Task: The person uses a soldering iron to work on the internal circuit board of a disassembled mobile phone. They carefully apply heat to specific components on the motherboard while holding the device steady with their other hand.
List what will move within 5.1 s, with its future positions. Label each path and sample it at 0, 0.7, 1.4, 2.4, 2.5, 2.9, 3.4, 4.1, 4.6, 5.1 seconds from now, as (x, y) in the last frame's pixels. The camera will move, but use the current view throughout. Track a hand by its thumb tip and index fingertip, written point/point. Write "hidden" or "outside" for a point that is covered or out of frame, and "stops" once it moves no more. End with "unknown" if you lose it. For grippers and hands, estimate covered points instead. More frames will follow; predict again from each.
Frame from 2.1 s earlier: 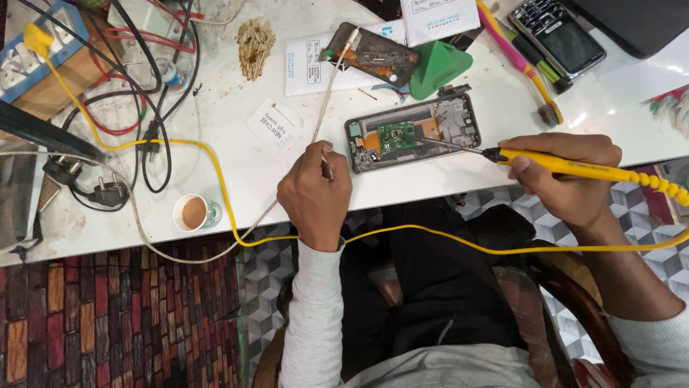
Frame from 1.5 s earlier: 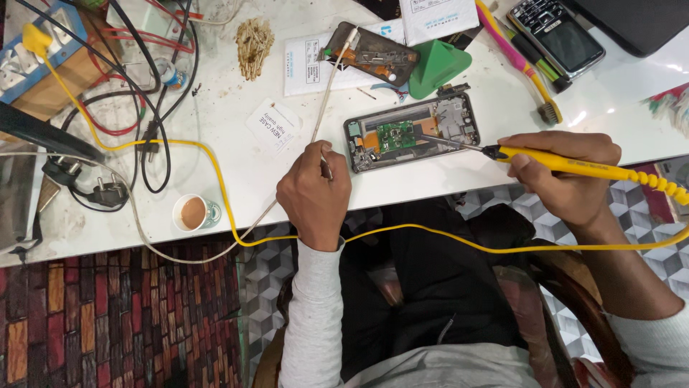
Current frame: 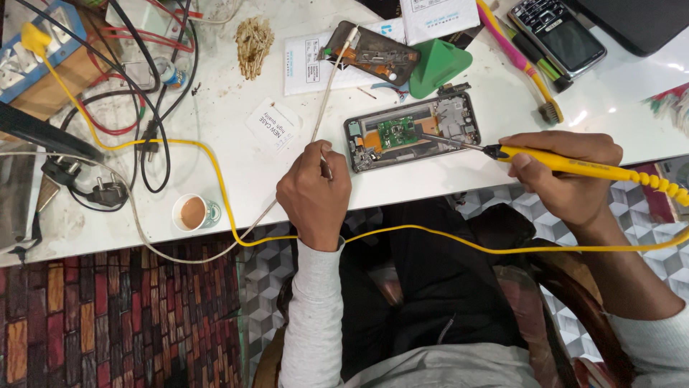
yellow soldering iron: (534, 157) (533, 156) (534, 157) (536, 157) (537, 157) (537, 163) (525, 170) (522, 170) (522, 173) (516, 184)
right hand: (517, 149)/(511, 135) (518, 150)/(510, 134) (517, 149)/(511, 135) (521, 150)/(514, 135) (520, 151)/(513, 135) (517, 163)/(514, 142) (503, 172)/(500, 150) (504, 173)/(499, 151) (503, 175)/(498, 153) (499, 184)/(498, 161)

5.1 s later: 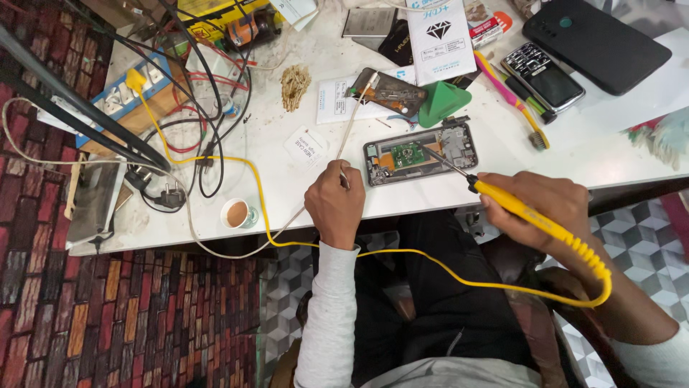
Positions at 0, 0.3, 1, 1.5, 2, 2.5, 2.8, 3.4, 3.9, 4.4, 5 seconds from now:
yellow soldering iron: (500, 197) (474, 208) (395, 226) (362, 230) (371, 245) (356, 236) (300, 193) (285, 147) (292, 144) (290, 142) (338, 210)
left hand: (345, 168)/(346, 169) (340, 167)/(338, 164) (421, 268)/(399, 249) (374, 270)/(363, 257) (385, 271)/(367, 258) (365, 245)/(345, 232) (310, 196)/(290, 178) (291, 140)/(280, 127) (296, 139)/(285, 127) (296, 139)/(284, 126) (339, 217)/(330, 198)
right hand: (486, 198)/(484, 178) (462, 213)/(471, 184) (389, 221)/(397, 201) (394, 246)/(392, 221) (385, 258)/(362, 252) (389, 263)/(366, 238) (420, 282)/(399, 259) (430, 314)/(410, 301) (428, 314)/(409, 303) (426, 310)/(410, 298) (428, 294)/(418, 286)

